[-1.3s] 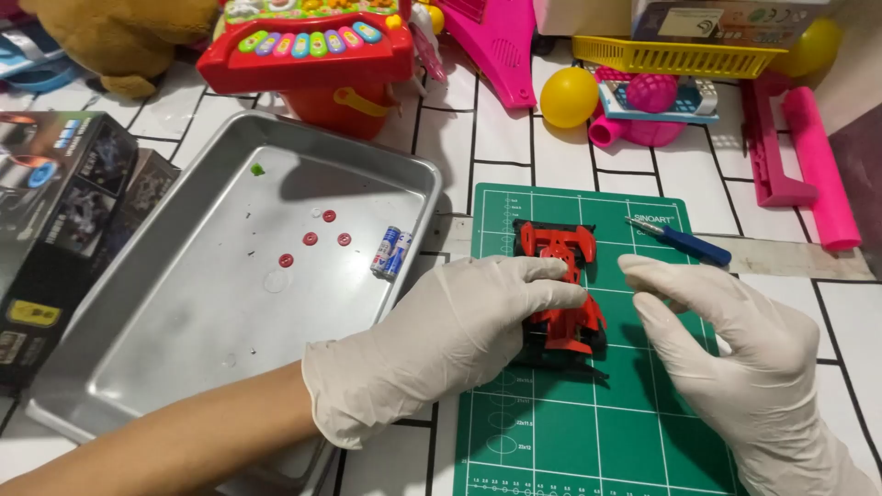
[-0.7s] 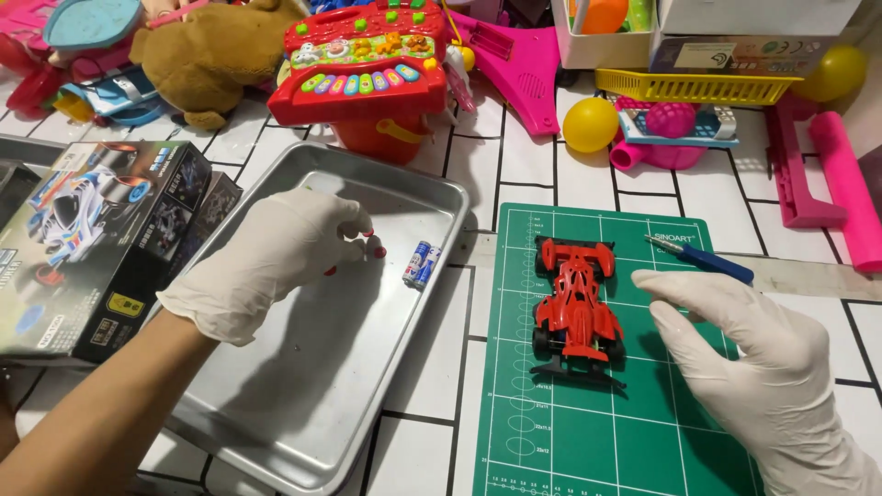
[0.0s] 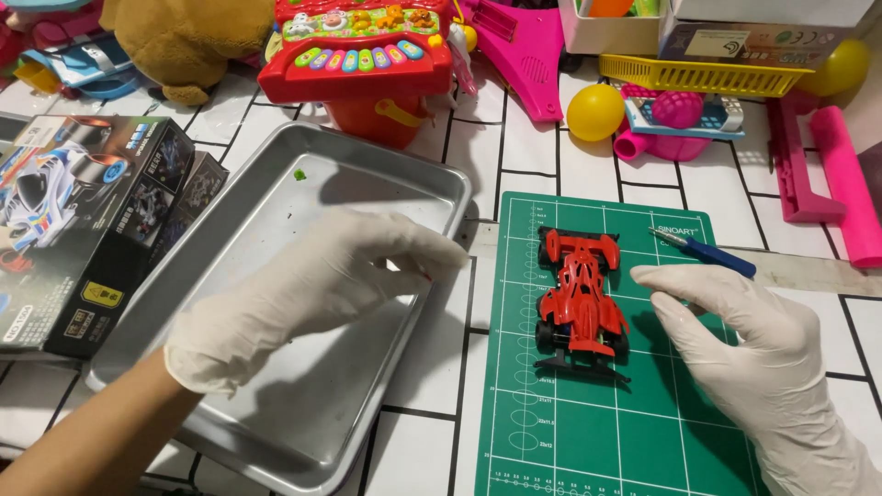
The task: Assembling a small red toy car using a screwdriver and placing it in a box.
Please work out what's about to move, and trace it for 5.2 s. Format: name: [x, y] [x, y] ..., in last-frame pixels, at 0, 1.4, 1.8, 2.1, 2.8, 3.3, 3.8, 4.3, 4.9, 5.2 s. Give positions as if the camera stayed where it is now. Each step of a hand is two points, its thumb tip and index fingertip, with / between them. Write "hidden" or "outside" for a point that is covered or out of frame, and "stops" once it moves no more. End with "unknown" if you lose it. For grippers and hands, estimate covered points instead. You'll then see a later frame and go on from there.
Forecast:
left hand: [411, 299]/[464, 260] [527, 384]/[565, 347] [535, 388]/[571, 356] [537, 384]/[570, 351] [534, 382]/[564, 357] [527, 373]/[566, 356] [537, 371]/[559, 365] [522, 373]/[538, 365] [524, 370]/[540, 359] [529, 371]/[543, 365]
right hand: [658, 296]/[646, 279] [605, 344]/[597, 308] [605, 346]/[597, 310] [604, 346]/[597, 310] [603, 347]/[597, 310] [601, 345]/[595, 308] stops

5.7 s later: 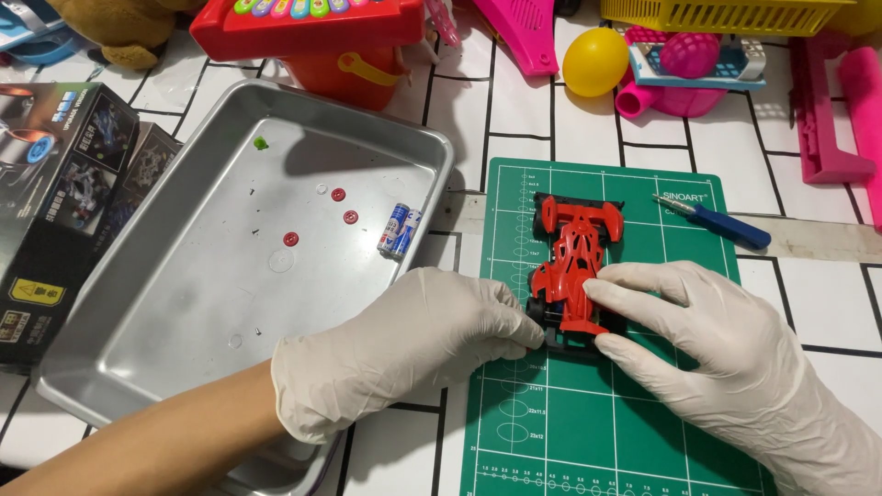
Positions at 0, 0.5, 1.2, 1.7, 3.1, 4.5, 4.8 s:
red toy car: [576, 270] [576, 270] [576, 272] [577, 273] [575, 278] [590, 287] [590, 287]
small red roller: [291, 238] [291, 238] [291, 238] [291, 238] hidden [470, 260] [548, 250]
left hand: [519, 353]/[538, 345] [524, 340]/[545, 329] [514, 349]/[532, 345] [524, 363]/[528, 356] [322, 213]/[341, 195] [468, 276]/[495, 221] [600, 284]/[648, 217]
right hand: [600, 337]/[594, 289] [600, 337]/[592, 292] [599, 338]/[593, 291] [599, 341]/[592, 294] [618, 328]/[611, 281] [631, 291]/[676, 239] [607, 304]/[658, 235]

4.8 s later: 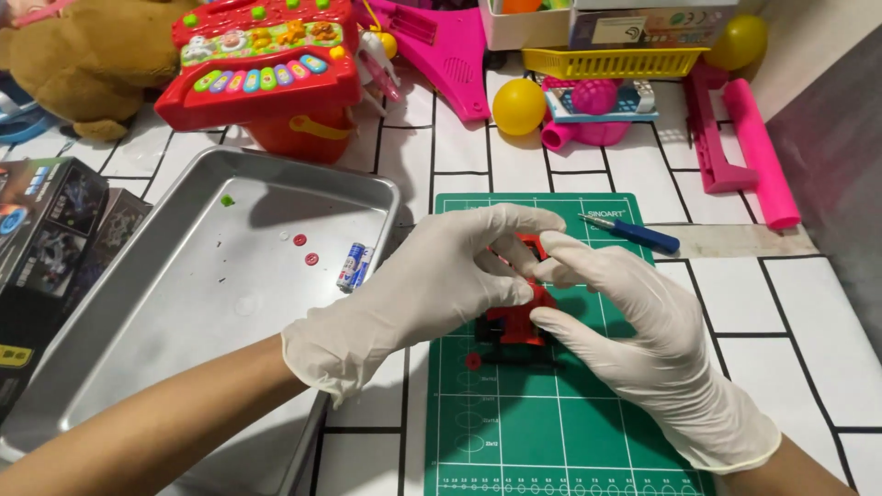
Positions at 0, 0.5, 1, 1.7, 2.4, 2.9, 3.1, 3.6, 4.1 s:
red toy car: [515, 303] [521, 289] stops
small red roller: [474, 267] [587, 241] [559, 222] [552, 227] stops
small red roller: [299, 240] [299, 240] [299, 240] [299, 240] hidden hidden hidden hidden [461, 224]
left hand: [524, 294]/[556, 233] [535, 320]/[546, 240] [533, 387]/[538, 281] [530, 377]/[536, 282] [351, 249]/[379, 208] [291, 251]/[302, 266] [299, 250]/[308, 264] [311, 239]/[328, 202] [455, 220]/[490, 197]
right hand: [529, 311]/[554, 246] [584, 244]/[616, 178] [558, 228]/[570, 165] [556, 233]/[556, 176] [583, 229]/[583, 180] [595, 225]/[591, 183] [594, 228]/[590, 186] [590, 236]/[588, 195] [589, 237]/[586, 198]

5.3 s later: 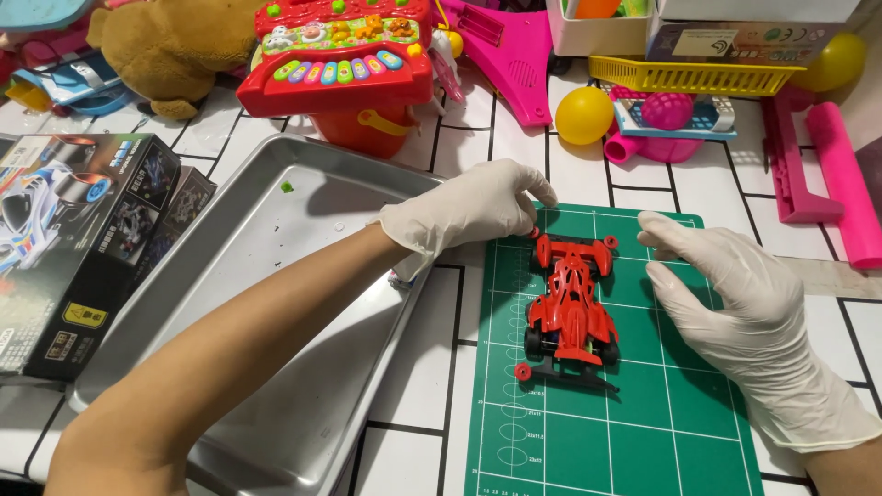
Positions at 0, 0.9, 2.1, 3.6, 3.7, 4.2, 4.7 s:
left hand: [521, 226]/[554, 208] [383, 241]/[400, 228] [577, 338]/[603, 262] [547, 413]/[592, 309] [549, 414]/[592, 309] [500, 302]/[529, 271] [263, 255]/[270, 242]
right hand: [653, 257]/[652, 222] [654, 252]/[651, 222] [581, 358]/[587, 325] [608, 401]/[609, 383] [604, 409]/[610, 381] [692, 268]/[696, 226] [700, 250]/[704, 231]

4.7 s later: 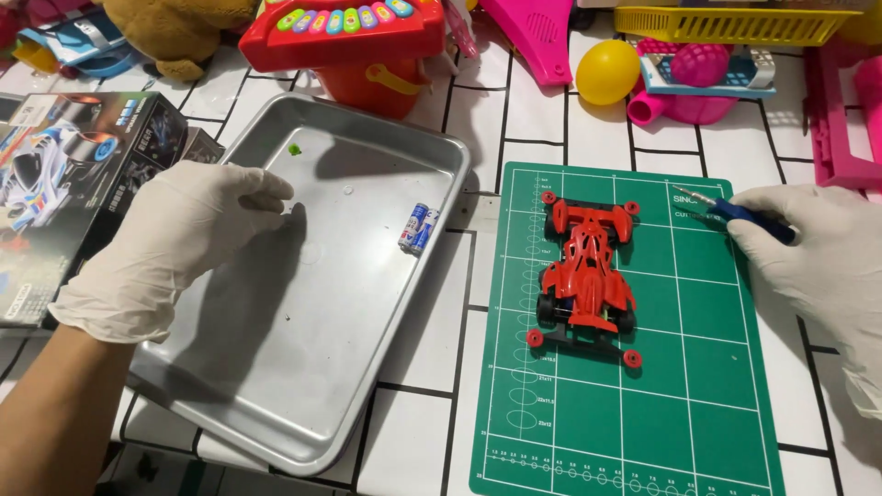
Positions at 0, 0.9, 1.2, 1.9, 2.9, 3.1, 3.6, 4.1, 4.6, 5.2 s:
blue-handled screwdriver: [735, 214] [711, 219] [688, 239] [625, 262] [627, 264] [630, 264] [649, 273] [667, 294] [616, 321] [599, 321]
left hand: [280, 220]/[286, 206] [333, 184]/[359, 190] [518, 245]/[529, 215] [562, 254]/[573, 205] [567, 254]/[577, 211] [568, 250]/[575, 211] [562, 257]/[585, 216] [544, 269]/[553, 277] [525, 315]/[537, 334] [530, 324]/[544, 335]
right hand: [734, 220]/[739, 199] [723, 238]/[721, 202] [711, 247]/[698, 211] [664, 288]/[640, 240] [663, 290]/[639, 244] [661, 291]/[640, 243] [669, 294]/[647, 263] [676, 320]/[690, 276] [624, 357]/[622, 309] [604, 355]/[601, 314]

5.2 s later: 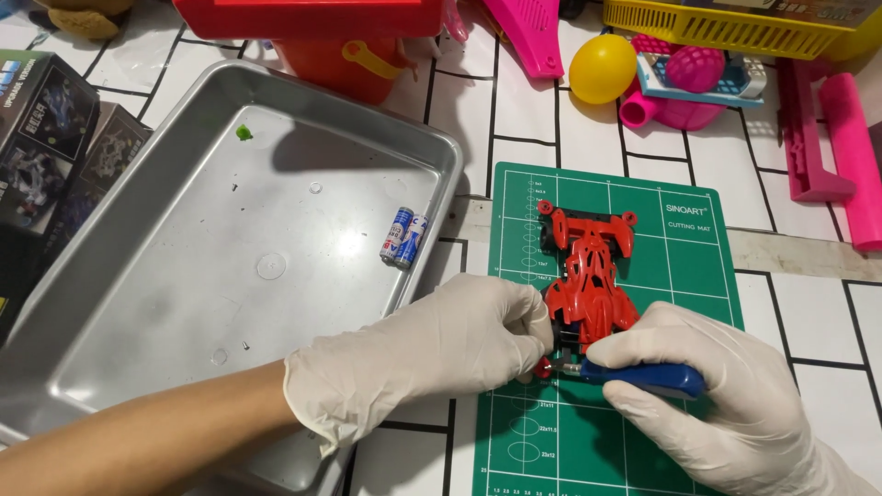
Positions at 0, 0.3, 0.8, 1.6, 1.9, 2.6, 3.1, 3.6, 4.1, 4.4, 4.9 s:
blue-handled screwdriver: [627, 375] [626, 376] [620, 381] [616, 389] [614, 386] [598, 375] [575, 378] [576, 373] [587, 382] [585, 384] [574, 382]
left hand: [520, 350]/[536, 363] [527, 348]/[537, 367] [535, 376]/[548, 375] [534, 376]/[554, 376] [533, 379]/[549, 380] [535, 378]/[550, 384] [529, 379]/[545, 380] [539, 383]/[549, 382] [545, 380]/[559, 377] stops
right hand: [607, 390]/[603, 345] [604, 390]/[602, 347] [595, 393]/[590, 352] [590, 403]/[583, 363] [588, 406]/[584, 360] [603, 387]/[584, 333] [601, 385]/[584, 363] [604, 389]/[586, 356] [605, 398]/[589, 346] [607, 404]/[587, 351] [612, 403]/[575, 375]

